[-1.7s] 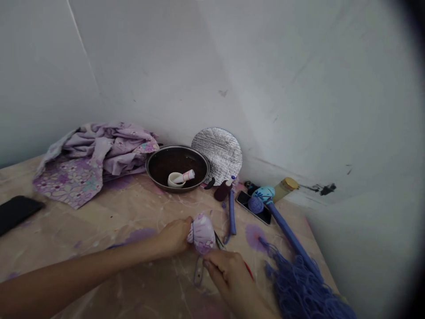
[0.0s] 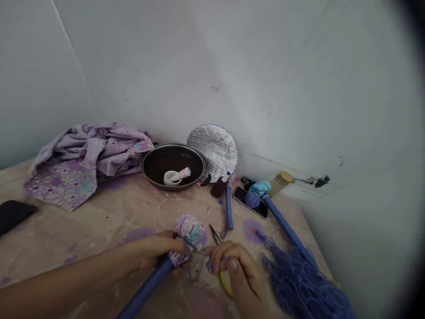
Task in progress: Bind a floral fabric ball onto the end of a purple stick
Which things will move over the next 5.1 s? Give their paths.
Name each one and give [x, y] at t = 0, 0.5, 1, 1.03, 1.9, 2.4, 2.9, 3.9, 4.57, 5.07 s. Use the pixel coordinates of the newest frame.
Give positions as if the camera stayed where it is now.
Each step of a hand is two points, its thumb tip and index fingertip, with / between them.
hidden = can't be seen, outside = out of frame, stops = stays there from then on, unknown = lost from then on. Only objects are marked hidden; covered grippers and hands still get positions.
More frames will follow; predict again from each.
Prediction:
purple stick with floral fabric ball: [181, 248] [188, 240] [197, 265] [198, 265] [191, 300] [188, 267] [187, 268] [183, 255] [183, 258] [184, 259]
blue yarn strand: [197, 254] [197, 258] [194, 258] [195, 258] [195, 249] [192, 264] [183, 266] [185, 256] stops
left hand: [192, 257]/[194, 254] [184, 262]/[188, 258] [199, 279]/[209, 273] [199, 279]/[209, 273] outside [196, 273]/[204, 270] [191, 307]/[198, 288] [192, 280]/[193, 273] [195, 273]/[196, 274] [190, 290]/[193, 279]
right hand: [228, 261]/[217, 277] [211, 256]/[215, 281] [185, 216]/[190, 229] [185, 211]/[190, 223] [214, 190]/[217, 200] [206, 248]/[196, 228] [190, 257]/[187, 235] [191, 252]/[187, 225] [183, 240]/[181, 230] [189, 243]/[184, 229]

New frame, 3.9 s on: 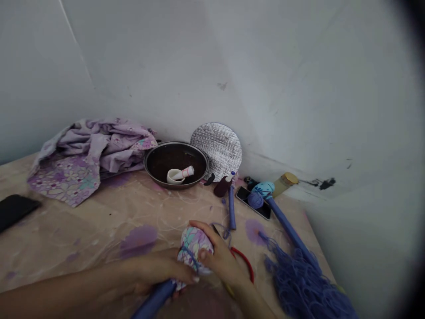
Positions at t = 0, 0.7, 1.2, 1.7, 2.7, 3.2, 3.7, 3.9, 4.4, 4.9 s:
purple stick with floral fabric ball: [188, 255] [188, 259] [189, 259] [179, 242] [179, 223] [198, 242] [195, 252] [192, 270] [192, 265] [181, 237]
blue yarn strand: [191, 256] [191, 255] [190, 258] [195, 257] [206, 253] [195, 248] [193, 257] [199, 264] [195, 265] [185, 242]
left hand: [197, 281]/[198, 274] [201, 274]/[201, 275] [195, 291]/[198, 280] [178, 283]/[183, 269] [185, 240]/[184, 229] [202, 264]/[210, 241] [201, 284]/[208, 263] [199, 266]/[206, 271] [201, 295]/[205, 284] [184, 274]/[183, 258]
right hand: [196, 253]/[192, 225] [188, 240]/[185, 230] [194, 244]/[189, 229] unknown

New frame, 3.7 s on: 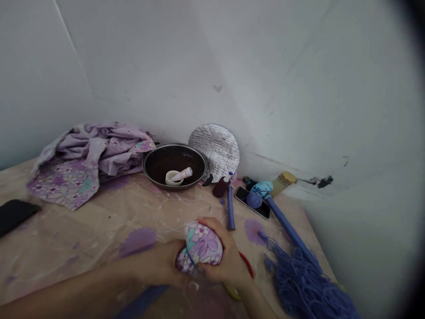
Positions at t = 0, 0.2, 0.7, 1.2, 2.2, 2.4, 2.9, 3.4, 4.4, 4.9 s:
purple stick with floral fabric ball: [192, 252] [188, 269] [189, 265] [177, 237] [196, 245] [195, 247] [199, 269] [182, 224] [195, 240] [201, 248]
blue yarn strand: [190, 257] [195, 263] [191, 265] [182, 243] [196, 243] [195, 243] [198, 264] [195, 246] [194, 231] [201, 240]
left hand: [197, 283]/[205, 262] [195, 265]/[202, 271] [197, 294]/[202, 283] [180, 273]/[180, 258] [189, 261]/[197, 241] [186, 267]/[193, 238] [195, 292]/[202, 248] [185, 250]/[191, 230] unknown
right hand: [197, 266]/[199, 222] [200, 271]/[198, 223] [203, 278]/[195, 226] [196, 267]/[188, 269] [192, 224]/[194, 229] [192, 223]/[193, 229] [193, 235]/[192, 239] [206, 275]/[203, 284] [200, 217]/[198, 230] [198, 204]/[201, 214]

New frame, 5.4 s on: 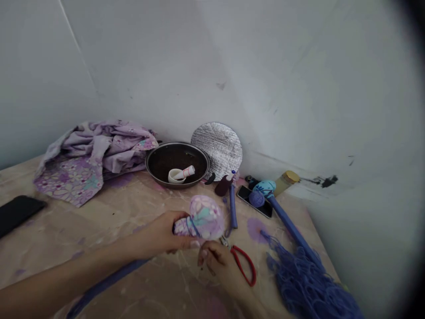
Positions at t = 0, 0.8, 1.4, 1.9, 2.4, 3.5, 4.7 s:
purple stick with floral fabric ball: [190, 225] [190, 214] [185, 216] [181, 203] [179, 196] [190, 227] [191, 229]
blue yarn strand: [201, 233] [194, 224] [205, 235] [195, 250] [183, 197] [193, 229] [196, 231]
left hand: [199, 244]/[197, 231] [191, 231]/[194, 222] [189, 213]/[189, 215] [185, 213]/[182, 207] [185, 204]/[183, 199] [194, 239]/[196, 226] [191, 235]/[193, 227]

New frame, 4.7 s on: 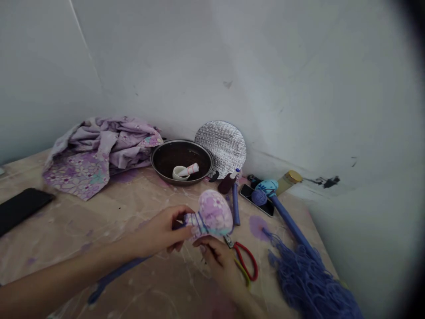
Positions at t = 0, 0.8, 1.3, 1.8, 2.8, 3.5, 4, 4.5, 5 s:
purple stick with floral fabric ball: [197, 223] [195, 226] [197, 237] [192, 241] [190, 223] [191, 226] [186, 232] [186, 235] [187, 236]
blue yarn strand: [201, 226] [198, 224] [199, 236] [193, 239] [195, 224] [194, 225] [187, 230] stops
left hand: [198, 229]/[198, 222] [198, 240]/[199, 230] [196, 248]/[199, 229] [193, 231]/[193, 237] [189, 212]/[194, 227] [191, 225]/[194, 220] [188, 234]/[191, 223] [186, 226]/[185, 220] [189, 231]/[186, 224]
right hand: [201, 245]/[195, 243] [202, 229]/[201, 235] [193, 225]/[197, 225] [196, 239]/[197, 243] [209, 253]/[205, 257] [201, 248]/[196, 249] [190, 239]/[189, 237] [189, 238]/[189, 235] [189, 233]/[188, 229]

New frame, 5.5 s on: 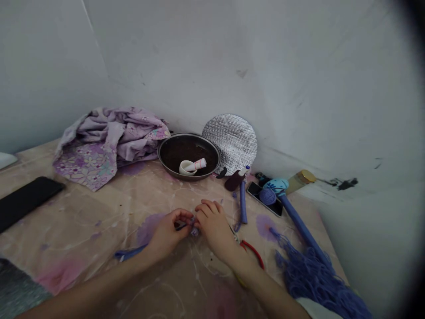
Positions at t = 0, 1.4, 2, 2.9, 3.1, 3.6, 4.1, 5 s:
purple stick with floral fabric ball: [194, 229] [197, 220] [197, 220] [196, 220] stops
left hand: [193, 227]/[194, 220] [195, 222]/[194, 215] [192, 221]/[194, 216] [191, 222]/[198, 223] [190, 221]/[196, 224] [190, 216]/[196, 220] [189, 222]/[195, 223] [186, 214]/[190, 216]
right hand: [195, 222]/[193, 216] [206, 238]/[198, 228] [203, 237]/[195, 226] [201, 230]/[194, 226] [201, 229]/[194, 226] [200, 228]/[194, 225] [199, 229]/[194, 224] [205, 219]/[206, 200]

